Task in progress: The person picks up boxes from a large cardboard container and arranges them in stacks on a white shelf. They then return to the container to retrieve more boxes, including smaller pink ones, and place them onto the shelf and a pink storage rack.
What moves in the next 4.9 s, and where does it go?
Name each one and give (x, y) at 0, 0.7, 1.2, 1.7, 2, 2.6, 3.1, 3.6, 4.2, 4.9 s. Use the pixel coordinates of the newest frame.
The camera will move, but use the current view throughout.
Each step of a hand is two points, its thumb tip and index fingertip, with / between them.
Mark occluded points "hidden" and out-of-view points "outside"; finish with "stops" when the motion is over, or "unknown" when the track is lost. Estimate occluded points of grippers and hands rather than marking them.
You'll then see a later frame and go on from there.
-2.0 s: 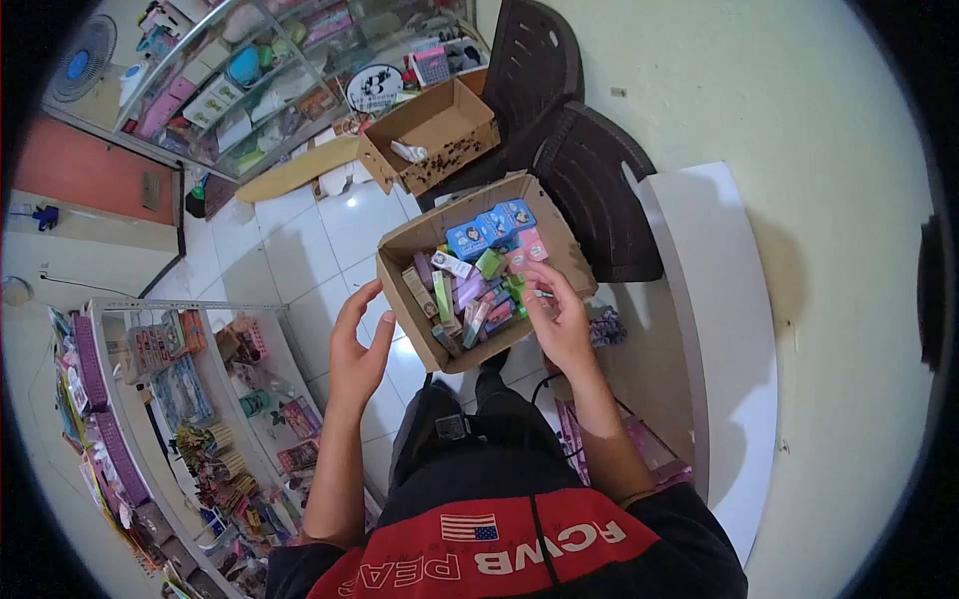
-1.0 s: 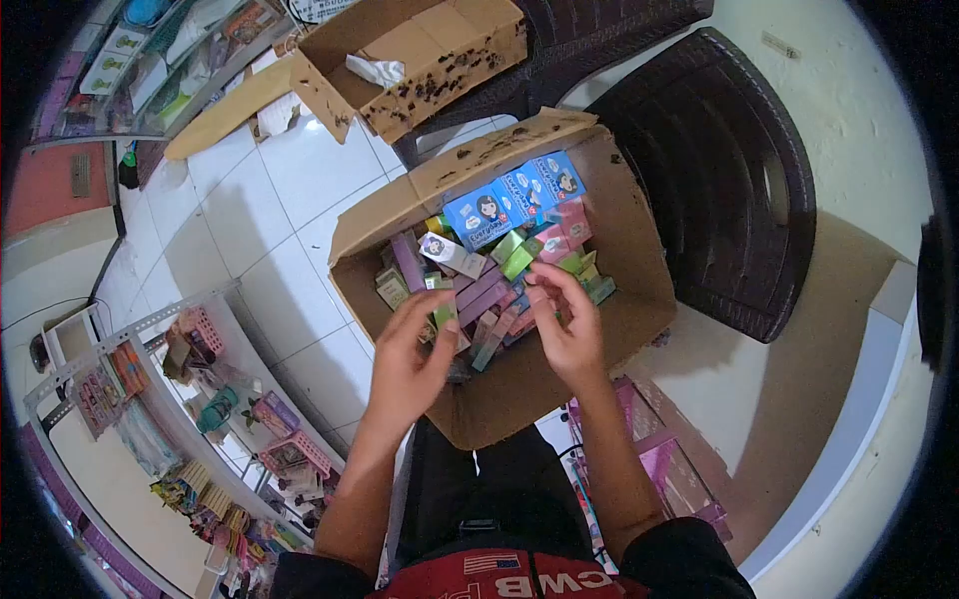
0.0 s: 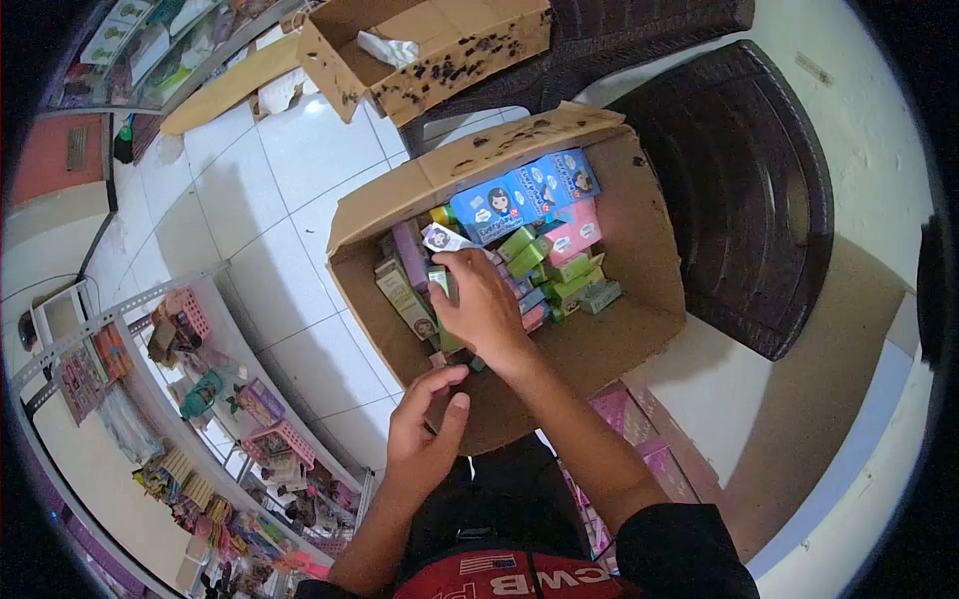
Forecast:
blue cartoon-girl product box: (489, 210) (489, 210) (489, 210) (486, 212) (472, 244) (490, 416) (501, 530) outside outside outside
blue cartoon-girl product box: (536, 189) (537, 187) (546, 226) (564, 257) (582, 264) (570, 402) (572, 527) outside outside outside
left hand: (463, 400)/(464, 374) (456, 352)/(456, 326) (480, 232)/(457, 218) (491, 229)/(463, 218) (475, 269)/(458, 262) (478, 439)/(469, 423) (475, 548)/(476, 526) outside outside outside
right hand: (438, 284)/(444, 259) (524, 191)/(569, 203) (560, 230)/(572, 226) (581, 267)/(594, 256) (601, 278)/(603, 262) (610, 415)/(605, 368) (605, 558)/(621, 519) outside outside outside

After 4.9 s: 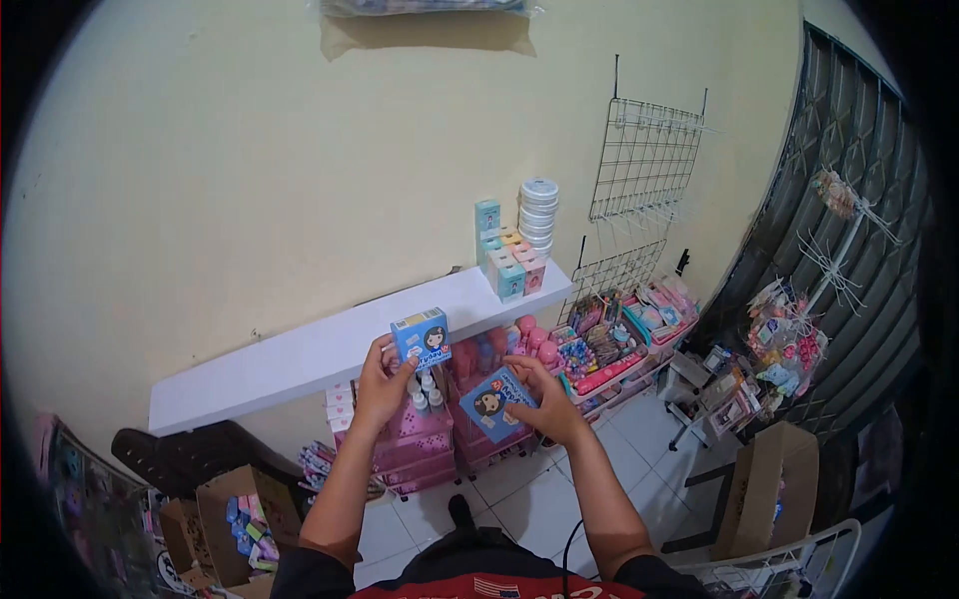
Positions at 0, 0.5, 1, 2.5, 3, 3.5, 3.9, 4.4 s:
blue cartoon-girl product box: (423, 340) (459, 267) (462, 257) stops
blue cartoon-girl product box: (499, 403) (490, 339) (478, 318) (464, 264) stops
left hand: (416, 360)/(401, 337) (449, 282)/(440, 264) (455, 273)/(442, 260) (459, 274)/(443, 247) (465, 279)/(441, 251) (463, 334)/(443, 316) (384, 412)/(352, 398) (281, 542)/(252, 530)
right hand: (508, 412)/(507, 362) (496, 344)/(506, 313) (482, 322)/(495, 297) (506, 268)/(500, 248) (530, 283)/(527, 265) (505, 340)/(492, 326) (433, 383)/(420, 370) (321, 473)/(306, 463)

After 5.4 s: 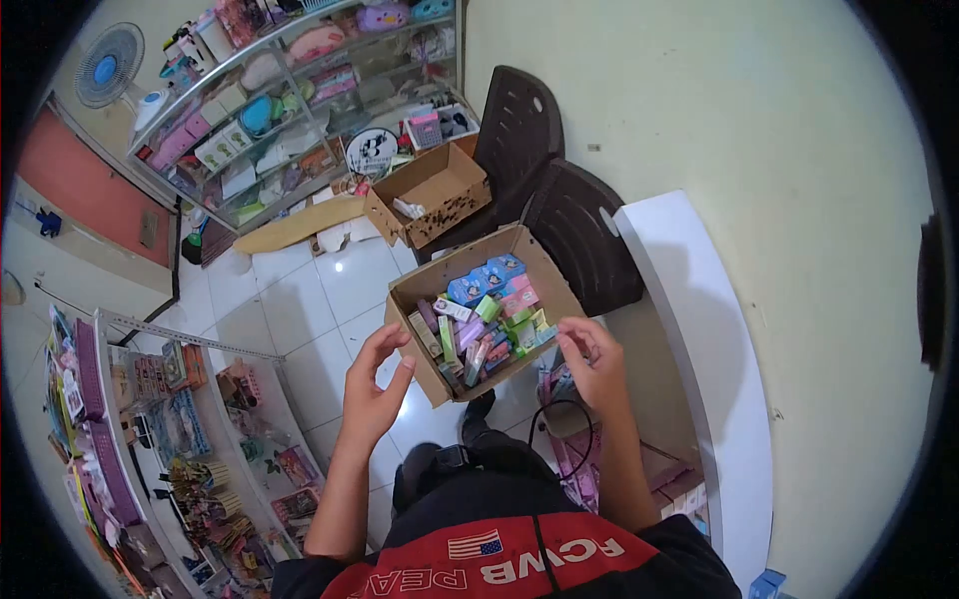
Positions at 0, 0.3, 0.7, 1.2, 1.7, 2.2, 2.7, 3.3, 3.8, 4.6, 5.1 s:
blue cartoon-girl product box: (485, 279) (485, 279) (485, 279) (486, 275) (485, 279) (484, 278) (475, 291) (464, 278) (478, 316) (607, 543) outside
blue cartoon-girl product box: (506, 268) (506, 268) (506, 268) (508, 267) (509, 268) (514, 274) (519, 299) (526, 308) (556, 393) outside outside
left hand: (410, 361)/(398, 326) (437, 302)/(431, 277) (467, 295)/(466, 285) (484, 280)/(469, 275) (486, 272)/(480, 277) (491, 274)/(484, 279) (470, 295)/(460, 287) (455, 291)/(451, 269) (456, 341)/(463, 305) (577, 572)/(620, 546) outside
right hand: (562, 339)/(563, 322) (532, 293)/(532, 280) (514, 278)/(513, 277) (510, 273)/(511, 286) (507, 272)/(511, 286) (515, 282)/(516, 291) (534, 297)/(533, 295) (540, 318)/(557, 283) (545, 419)/(577, 393) outside outside

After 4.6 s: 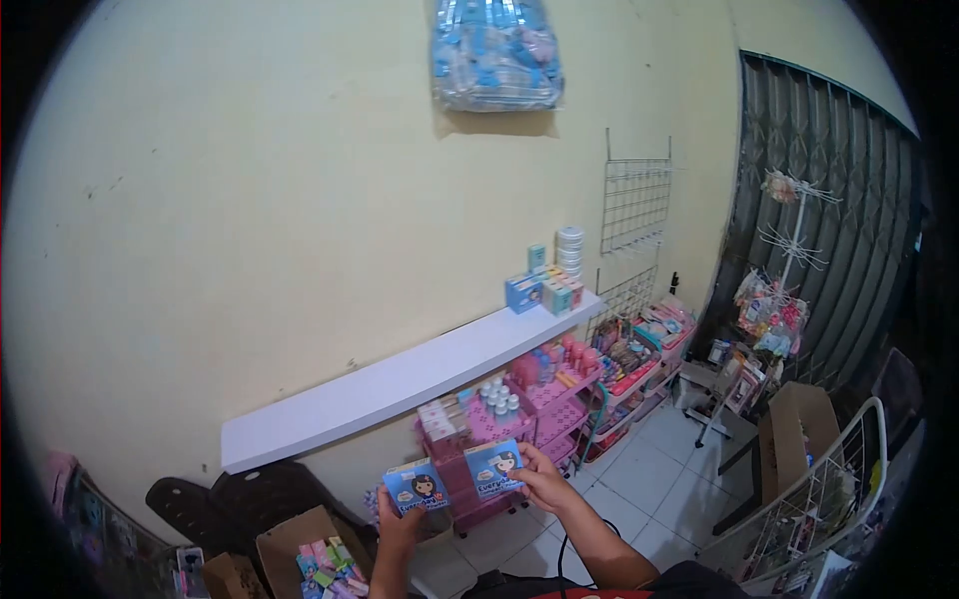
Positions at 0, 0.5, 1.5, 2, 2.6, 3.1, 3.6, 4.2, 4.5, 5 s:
blue cartoon-girl product box: (415, 488) (527, 425) (526, 303) stops
blue cartoon-girl product box: (496, 469) (599, 420) (578, 307) (545, 301) (534, 305) (534, 304) (537, 299) (542, 309) stops
left hand: (422, 508)/(398, 482) (525, 431)/(508, 421) (527, 312)/(509, 300) (529, 310)/(511, 299) (533, 320)/(518, 307) (538, 316)/(522, 304) (536, 313)/(520, 296) (522, 372)/(502, 365) (514, 440)/(489, 438) (452, 579)/(424, 583)
right hand: (508, 474)/(504, 453) (607, 424)/(604, 409) (584, 311)/(586, 288) (558, 301)/(545, 285) (549, 298)/(537, 283) (547, 303)/(536, 283) (545, 301)/(539, 284) (550, 351)/(538, 339) (527, 407)/(511, 399) (459, 507)/(440, 502)

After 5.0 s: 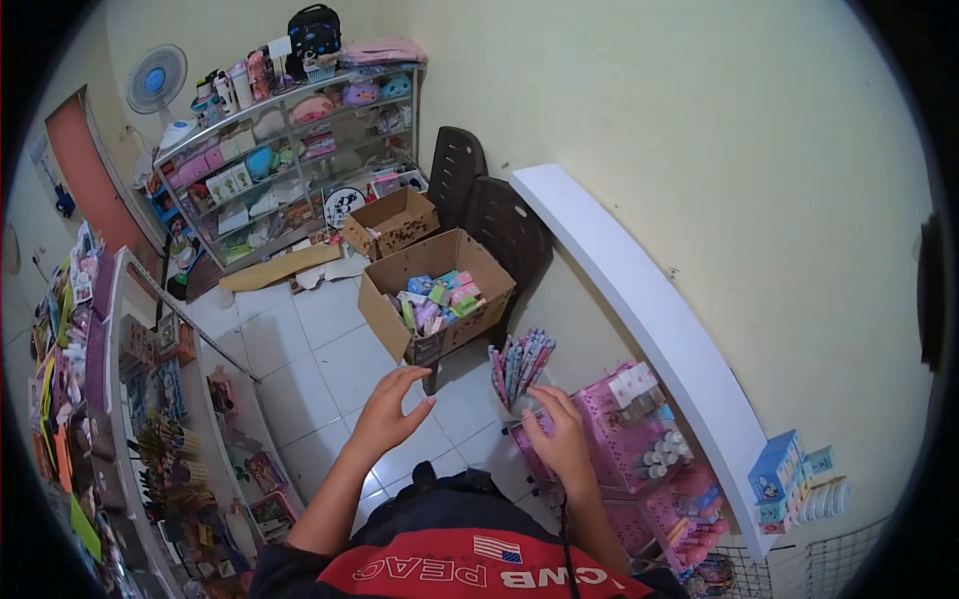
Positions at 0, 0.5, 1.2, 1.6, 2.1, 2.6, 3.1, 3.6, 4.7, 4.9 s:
blue cartoon-girl product box: (421, 285) (421, 285) (421, 285) (421, 282) (437, 278) (453, 277) (454, 281) (461, 272) (501, 342) (535, 393)
blue cartoon-girl product box: hidden hidden hidden hidden (418, 284) (422, 295) (426, 283) (420, 259) (471, 291) (508, 331)
left hand: (433, 402)/(428, 372) (387, 338)/(383, 316) (415, 272)/(413, 264) (418, 278)/(416, 281) (417, 287)/(407, 284) (430, 301)/(403, 296) (423, 291)/(413, 286) (411, 257)/(408, 250) (464, 275)/(481, 266) (503, 313)/(523, 301)
right hand: (529, 413)/(535, 391) (471, 344)/(475, 327) (440, 260)/(439, 254) (423, 281)/(429, 271) (431, 278)/(452, 259) (445, 270)/(461, 270) (455, 273)/(464, 268) (464, 267)/(468, 261) (500, 331)/(520, 321) (534, 384)/(557, 373)

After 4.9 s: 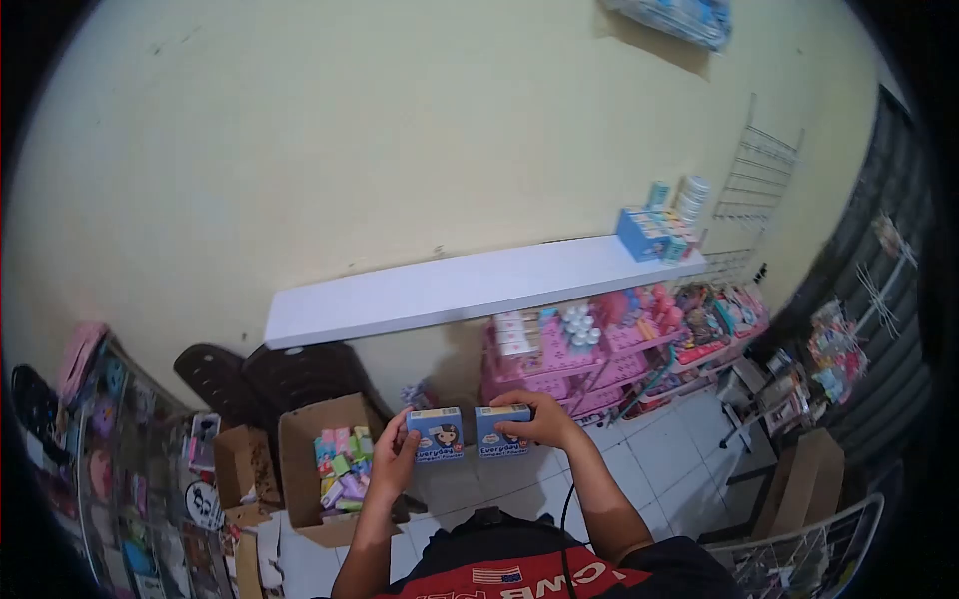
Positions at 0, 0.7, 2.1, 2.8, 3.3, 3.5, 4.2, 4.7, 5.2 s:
blue cartoon-girl product box: (503, 430) (676, 343) (659, 194) (630, 199) (638, 194) stops
blue cartoon-girl product box: (435, 434) (609, 332) (651, 253) stops
left hand: (416, 432)/(410, 409) (600, 335)/(592, 314) (646, 262)/(639, 243) (651, 263)/(634, 243) (658, 260)/(640, 236) (659, 260)/(646, 236) (633, 326)/(621, 313) (536, 474)/(519, 467) (445, 566)/(428, 563)
right hand: (499, 430)/(493, 406) (682, 345)/(676, 323) (671, 191)/(663, 179) (643, 193)/(637, 183) (656, 194)/(649, 180) (670, 219)/(663, 203) (654, 328)/(650, 322) (569, 441)/(559, 440) (467, 502)/(457, 502)

